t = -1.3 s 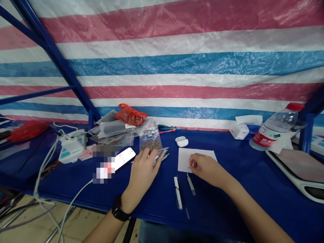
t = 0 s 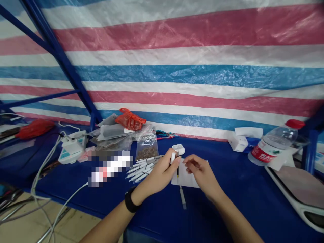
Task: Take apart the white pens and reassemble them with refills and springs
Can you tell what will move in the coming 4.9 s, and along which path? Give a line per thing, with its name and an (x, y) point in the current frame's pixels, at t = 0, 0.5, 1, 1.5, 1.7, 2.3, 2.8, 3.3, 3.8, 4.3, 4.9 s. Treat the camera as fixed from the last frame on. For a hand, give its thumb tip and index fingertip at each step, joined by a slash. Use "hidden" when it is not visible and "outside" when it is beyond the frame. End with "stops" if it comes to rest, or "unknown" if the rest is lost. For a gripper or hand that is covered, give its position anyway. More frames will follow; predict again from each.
white pen barrel: (173, 159) (179, 159) (181, 169) (177, 168) (176, 169) (175, 170) (179, 176) stops
black pen refill: (178, 167) (188, 158) (193, 164) (188, 158) (187, 161) (183, 162) (187, 169) stops
left hand: (179, 157)/(174, 164) (191, 159)/(185, 164) (191, 171)/(184, 177) (185, 168)/(178, 175) (184, 169)/(176, 175) (183, 168)/(177, 176) (188, 175)/(180, 183) stops
right hand: (185, 162)/(184, 163) (197, 160)/(192, 161) (199, 156)/(197, 157) (196, 148)/(195, 150) (192, 154)/(191, 155) (191, 157)/(194, 152) (193, 158)/(196, 158) (191, 160)/(194, 159) (188, 160)/(192, 159) (188, 161)/(191, 161) (185, 161)/(189, 162)

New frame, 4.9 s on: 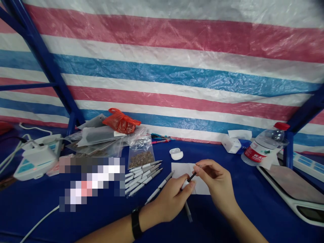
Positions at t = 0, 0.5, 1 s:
right hand: (193, 167)/(196, 167) (202, 161)/(202, 164) (192, 169)/(196, 173)

